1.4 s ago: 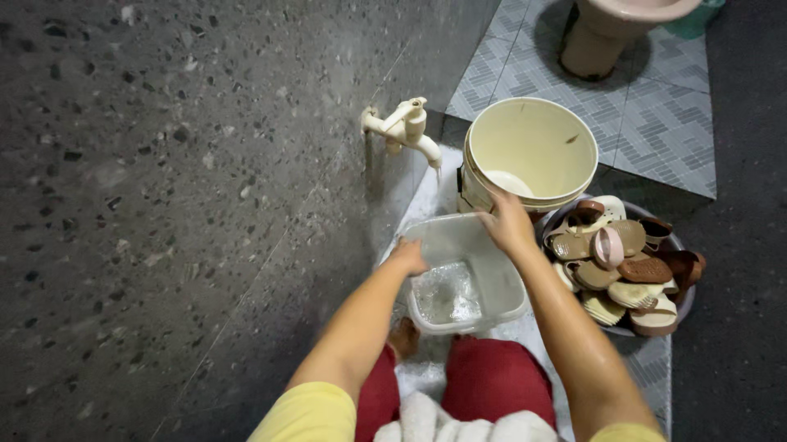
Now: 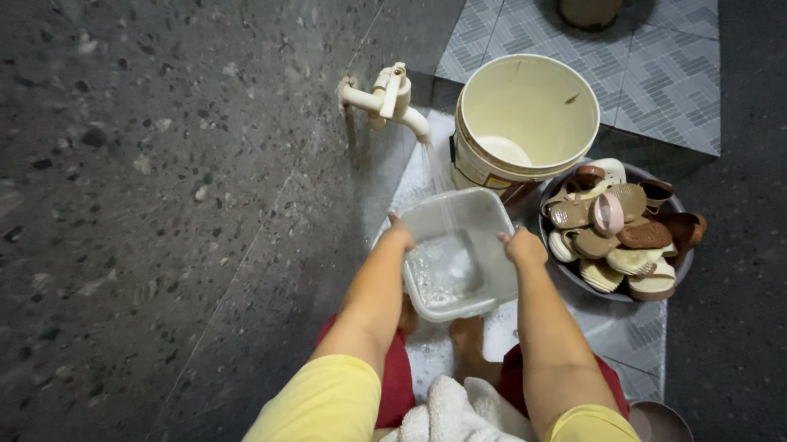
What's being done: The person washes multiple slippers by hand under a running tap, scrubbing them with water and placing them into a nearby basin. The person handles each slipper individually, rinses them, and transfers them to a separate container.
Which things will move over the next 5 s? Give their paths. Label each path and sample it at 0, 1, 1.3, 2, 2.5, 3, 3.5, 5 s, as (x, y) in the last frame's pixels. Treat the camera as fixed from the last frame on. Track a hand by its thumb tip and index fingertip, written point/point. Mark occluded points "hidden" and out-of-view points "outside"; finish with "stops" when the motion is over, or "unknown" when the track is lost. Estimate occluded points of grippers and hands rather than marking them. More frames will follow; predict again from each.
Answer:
translucent square plastic container: (455, 253) (440, 237) (449, 248) (503, 264) (476, 247) (457, 243) (451, 252) (437, 239)
left hand: (410, 225)/(396, 213) (426, 221)/(392, 217) (419, 235)/(420, 238) (441, 230)/(432, 229) (426, 205)/(412, 213) (437, 209)/(421, 205) (419, 207)/(422, 199) (389, 244)/(389, 232)
right hand: (502, 230)/(521, 225) (421, 195)/(422, 202) (412, 221)/(421, 215) (538, 259)/(513, 249) (510, 260)/(484, 255) (451, 220)/(451, 206) (485, 218)/(500, 209) (421, 265)/(433, 251)

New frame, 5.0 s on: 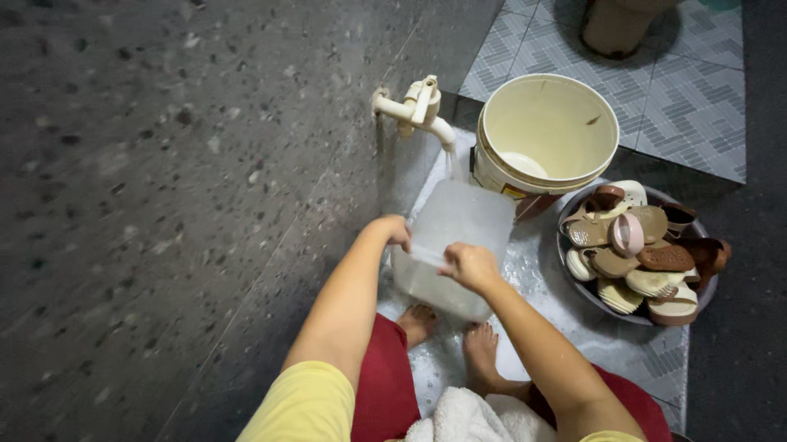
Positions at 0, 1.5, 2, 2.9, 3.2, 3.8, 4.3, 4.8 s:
translucent square plastic container: (453, 249) (439, 244) (454, 239) (477, 250) (463, 283) (484, 282) (473, 278) (462, 262)
cream plastic tap lever: (423, 99) (404, 79) stops
white towel: (473, 419) (473, 419) (473, 419) (473, 419) (473, 419) (473, 419) (473, 419) outside
left hand: (406, 252)/(406, 242) (391, 80)/(383, 60) (419, 182)/(402, 166) (409, 262)/(415, 247) (433, 266)/(431, 246) (435, 244)/(425, 236) (472, 263)/(453, 228) outside
right hand: (437, 273)/(449, 259) (438, 323)/(437, 320) (433, 314)/(439, 310) (445, 292)/(465, 281) (469, 287)/(487, 268) (519, 269)/(527, 247) (555, 288)/(564, 256) outside

